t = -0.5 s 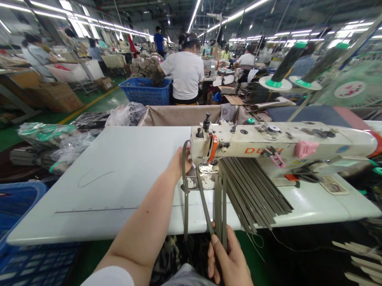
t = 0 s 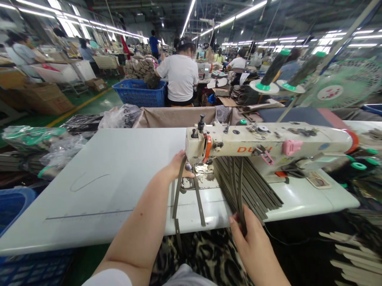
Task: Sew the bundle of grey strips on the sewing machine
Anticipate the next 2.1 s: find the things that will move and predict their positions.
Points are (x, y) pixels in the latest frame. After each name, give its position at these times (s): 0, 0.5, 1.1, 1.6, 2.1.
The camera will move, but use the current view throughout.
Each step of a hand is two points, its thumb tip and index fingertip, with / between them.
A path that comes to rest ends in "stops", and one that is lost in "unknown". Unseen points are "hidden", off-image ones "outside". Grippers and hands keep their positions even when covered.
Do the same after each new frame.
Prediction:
bundle of grey strips: (238, 195) (230, 189) (226, 185) stops
long grey strip: (177, 197) (183, 195) (186, 192) (186, 189) (173, 194)
left hand: (192, 176)/(194, 156) (192, 176)/(194, 158) (192, 174)/(194, 158) (191, 169)/(193, 156) (179, 153)/(185, 154)
right hand: (233, 216)/(232, 204) (231, 204)/(235, 197) (234, 204)/(235, 202) stops

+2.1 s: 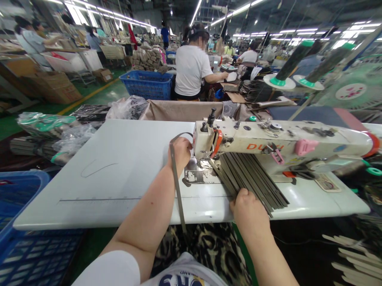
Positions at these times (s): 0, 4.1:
bundle of grey strips: (232, 180) (225, 218)
long grey strip: (177, 187) (188, 190)
left hand: (185, 147)/(191, 149) (195, 170)/(196, 148)
right hand: (239, 199)/(241, 198) (219, 233)/(212, 236)

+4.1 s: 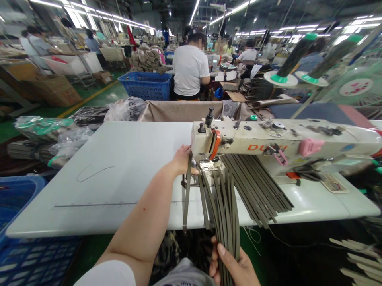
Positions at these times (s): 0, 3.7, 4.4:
long grey strip: (187, 192) (178, 199) (188, 194)

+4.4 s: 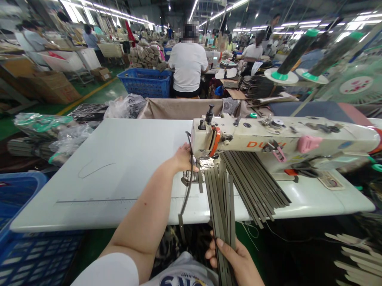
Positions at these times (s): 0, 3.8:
bundle of grey strips: (223, 218) (222, 211)
long grey strip: (188, 191) (179, 196)
right hand: (216, 236)/(212, 235) (213, 221)/(213, 227)

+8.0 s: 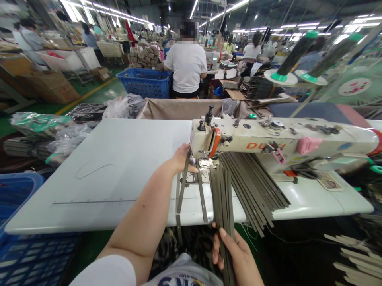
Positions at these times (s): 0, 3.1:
long grey strip: (180, 196) (189, 196)
left hand: (195, 172)/(196, 149) (196, 154)/(198, 151)
right hand: (221, 227)/(213, 226) (209, 222)/(211, 228)

